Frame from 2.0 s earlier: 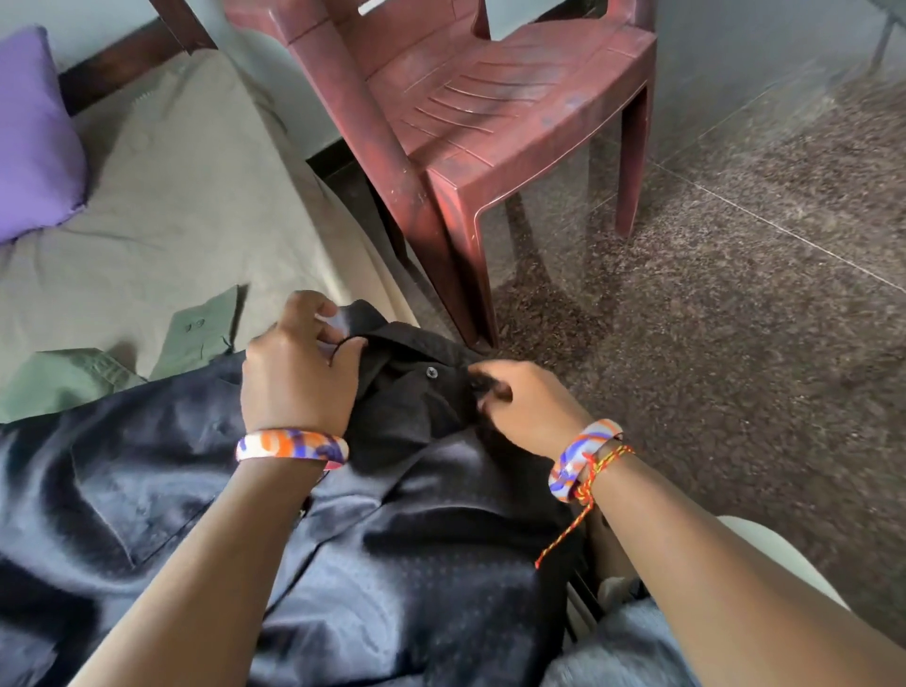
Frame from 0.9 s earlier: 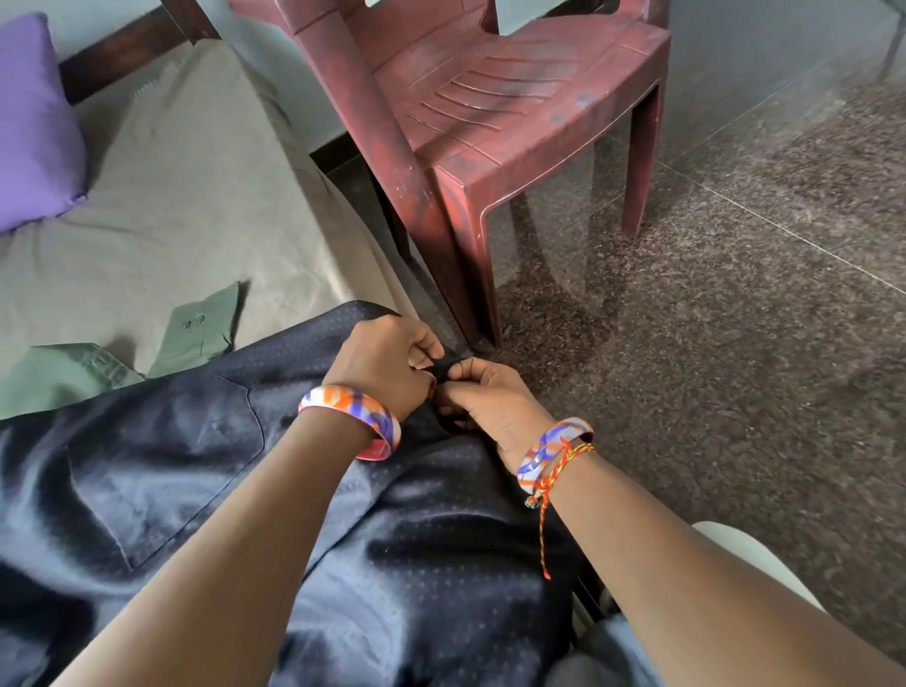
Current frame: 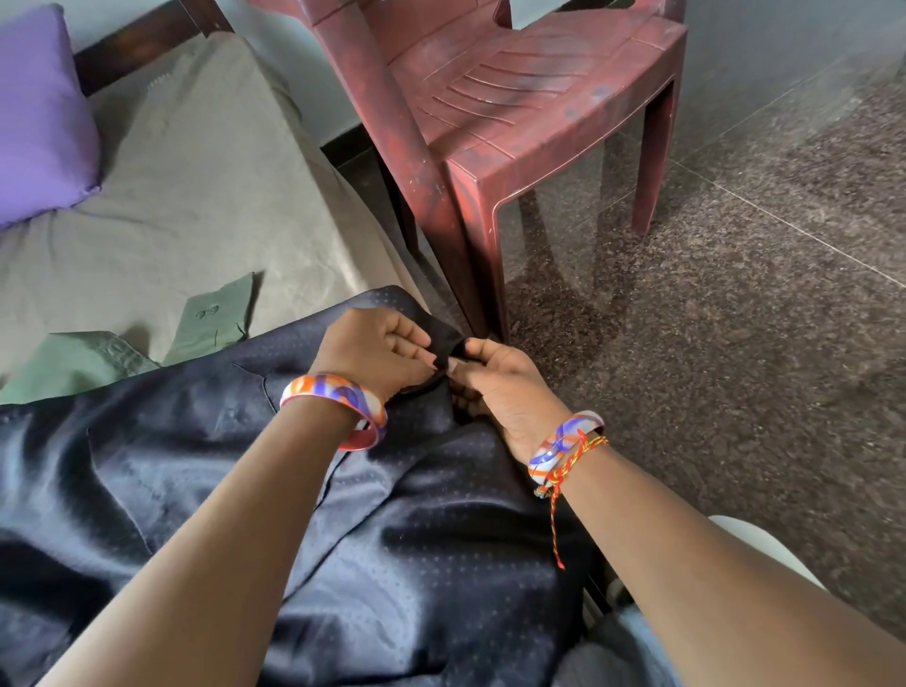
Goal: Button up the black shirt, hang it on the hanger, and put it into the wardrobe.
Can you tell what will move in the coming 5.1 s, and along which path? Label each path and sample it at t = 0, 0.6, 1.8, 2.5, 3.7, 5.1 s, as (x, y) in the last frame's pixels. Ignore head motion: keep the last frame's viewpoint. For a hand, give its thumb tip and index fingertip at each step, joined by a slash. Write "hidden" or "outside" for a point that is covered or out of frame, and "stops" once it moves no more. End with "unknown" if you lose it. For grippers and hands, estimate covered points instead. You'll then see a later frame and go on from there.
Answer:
black dotted shirt: (340, 531) (314, 539) (346, 538) (313, 558) (344, 536) (354, 534)
left hand: (430, 368)/(433, 350) (421, 366)/(424, 351) (412, 351)/(413, 338) (371, 363)/(392, 364) (468, 330)/(465, 333) (473, 321)/(472, 341)
right hand: (437, 363)/(438, 344) (426, 360)/(445, 340) (422, 362)/(446, 330) (438, 381)/(424, 366) (480, 362)/(487, 338) (459, 374)/(463, 367)

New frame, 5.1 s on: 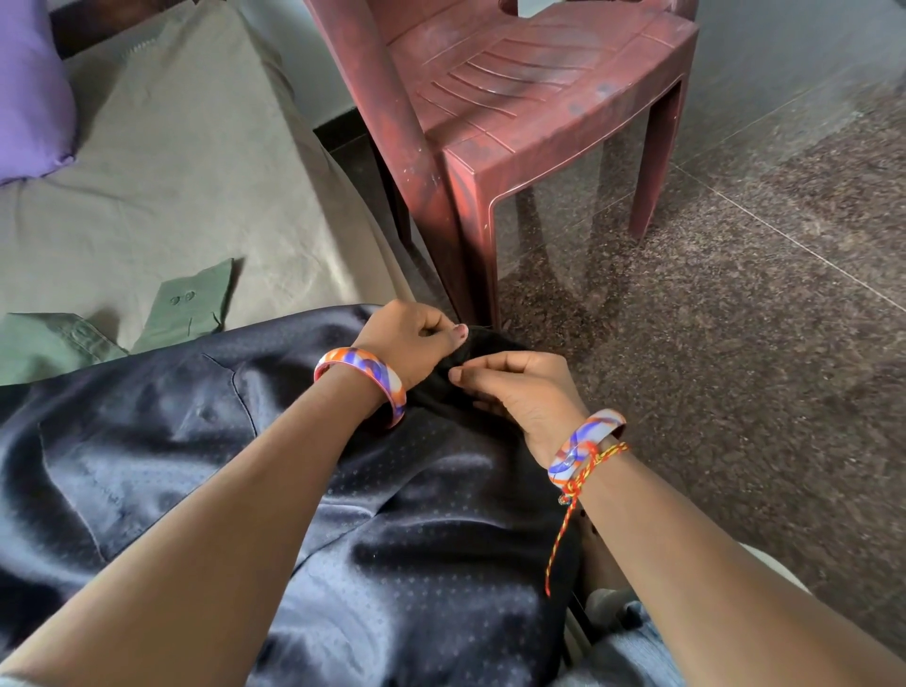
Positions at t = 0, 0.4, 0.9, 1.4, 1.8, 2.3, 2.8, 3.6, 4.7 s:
black dotted shirt: (326, 545) (328, 544) (328, 543) (322, 542) (318, 546) (348, 549) (350, 550) (349, 543) (363, 547)
left hand: (463, 323)/(461, 344) (455, 324)/(457, 336) (458, 329)/(465, 342) (458, 339)/(471, 320) (455, 354)/(458, 342) (457, 354)/(462, 344) (457, 339)/(450, 320) (450, 359)/(430, 304) (444, 342)/(449, 334)
right hand: (445, 379)/(450, 372) (467, 350)/(466, 334) (465, 345)/(465, 340) (463, 348)/(460, 357) (460, 351)/(457, 353) (453, 359)/(454, 352) (458, 354)/(451, 336) (458, 350)/(454, 339) (448, 352)/(453, 335)

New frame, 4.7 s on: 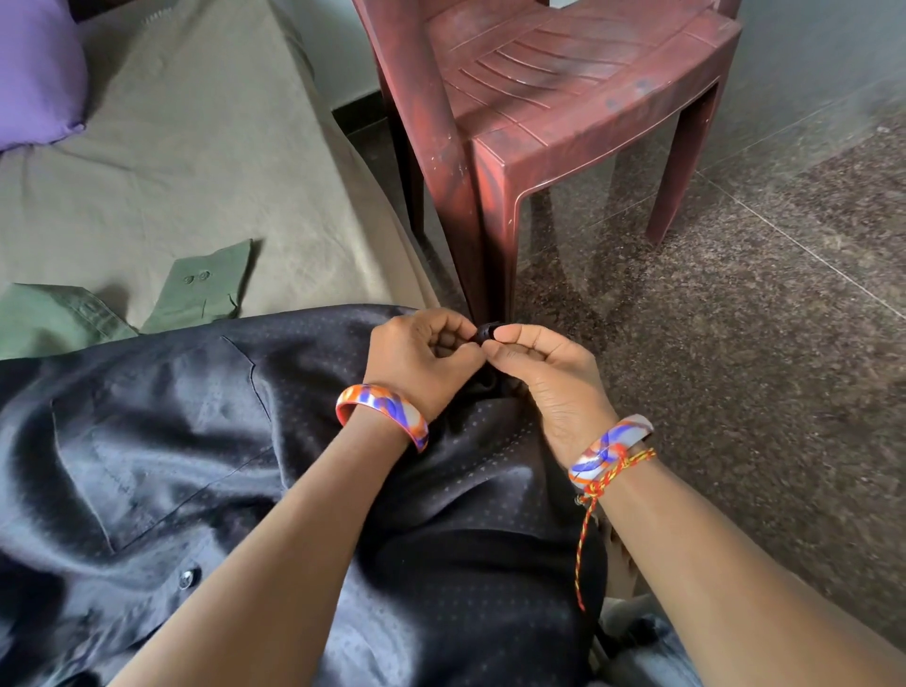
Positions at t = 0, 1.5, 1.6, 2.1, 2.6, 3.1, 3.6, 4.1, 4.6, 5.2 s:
black dotted shirt: (375, 545) (381, 538) (381, 539) (390, 531) (284, 532) (151, 607) stops
left hand: (474, 339)/(481, 331) (475, 335)/(484, 326) (473, 337)/(481, 326) (477, 328)/(482, 327) (273, 311)/(267, 331) outside outside unknown
right hand: (479, 350)/(486, 332) (485, 354)/(486, 338) (486, 353)/(487, 335) (488, 342)/(493, 329) (509, 358)/(480, 327) (157, 671)/(108, 662) outside outside outside outside

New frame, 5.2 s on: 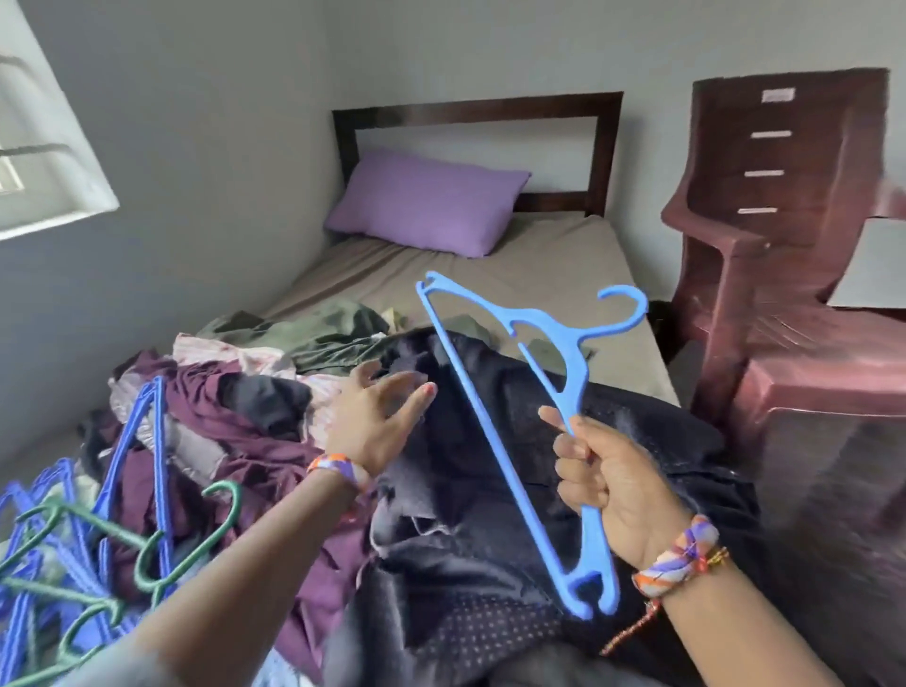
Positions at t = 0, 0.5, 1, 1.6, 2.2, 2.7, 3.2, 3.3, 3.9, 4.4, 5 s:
black dotted shirt: (524, 489) (539, 509) (523, 496) (546, 459) (598, 473) (622, 482) (560, 457) (557, 464) (541, 473) (530, 504) (540, 509)
light blue plastic hanger: (552, 361) (554, 413) (518, 354) (449, 390) (510, 333) (563, 305) (378, 434) (378, 434) (334, 442) (283, 447) (287, 471)
left hand: (434, 385)/(423, 379) (386, 390)/(374, 384) (366, 309)/(363, 281) (309, 351)/(289, 332) (441, 372)/(480, 315) (494, 471)/(472, 453) (376, 264)/(386, 317) (404, 298)/(393, 333) (350, 414)/(346, 426) (246, 451)/(218, 447) (417, 412)/(414, 408)
right hand: (560, 419)/(537, 414) (607, 468)/(584, 491) (554, 431)/(533, 461) (497, 523)/(519, 530) (500, 364)/(494, 377) (548, 330)/(535, 348) (406, 522)/(412, 516) (416, 519)/(391, 504) (385, 402)/(378, 384) (529, 496)/(541, 467) (383, 485)/(396, 472)

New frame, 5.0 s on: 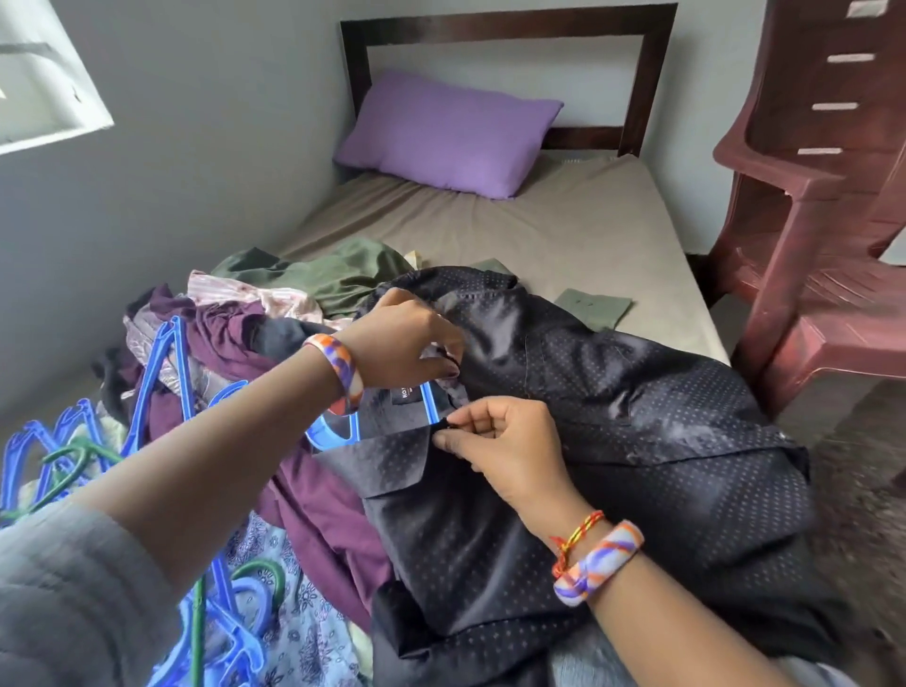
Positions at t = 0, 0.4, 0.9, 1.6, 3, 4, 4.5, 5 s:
black dotted shirt: (595, 467) (585, 449) (584, 441) (588, 462) (584, 459) (601, 449) (591, 456) (589, 456)
left hand: (463, 362)/(457, 358) (452, 359)/(433, 351) (445, 367)/(433, 367) (426, 388)/(437, 376) (461, 333)/(458, 339) (435, 378)/(421, 372) (452, 371)/(441, 380) (441, 383)/(437, 383)
right hand: (430, 438)/(446, 426) (416, 399)/(426, 387) (417, 398)/(436, 383) (425, 398)/(457, 376) (474, 343)/(457, 329) (445, 394)/(432, 372) (435, 377)/(438, 411) (437, 392)/(439, 396)

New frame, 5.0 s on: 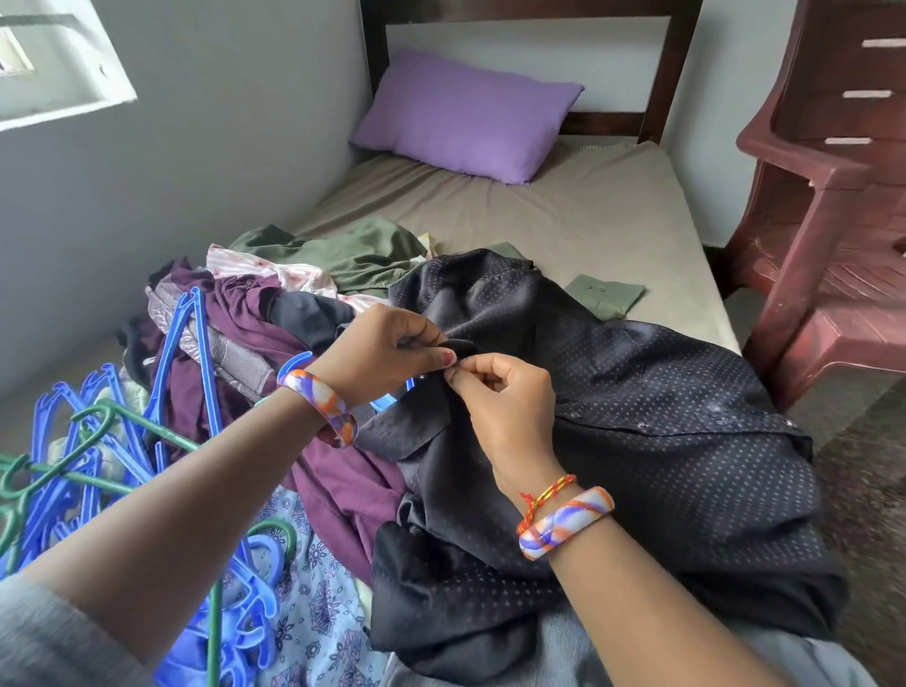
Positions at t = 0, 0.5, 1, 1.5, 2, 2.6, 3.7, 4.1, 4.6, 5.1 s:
black dotted shirt: (595, 432) (604, 451) (596, 443) (600, 434) (597, 435) (606, 434) (608, 443) (603, 439) (609, 437) (587, 453)
left hand: (452, 357)/(448, 357) (460, 344)/(463, 340) (443, 336)/(456, 328) (440, 341)/(441, 335) (444, 341)/(444, 334) (436, 343)/(438, 346) (444, 339)/(443, 339) (450, 346)/(432, 357) (446, 361)/(430, 362) (423, 343)/(442, 344)
right hand: (447, 366)/(450, 369) (471, 360)/(462, 341) (464, 346)/(452, 341) (457, 339)/(453, 324) (471, 322)/(461, 308) (449, 369)/(445, 337) (469, 348)/(459, 337) (462, 336)/(458, 339) (466, 340)/(482, 385) (449, 350)/(435, 346)

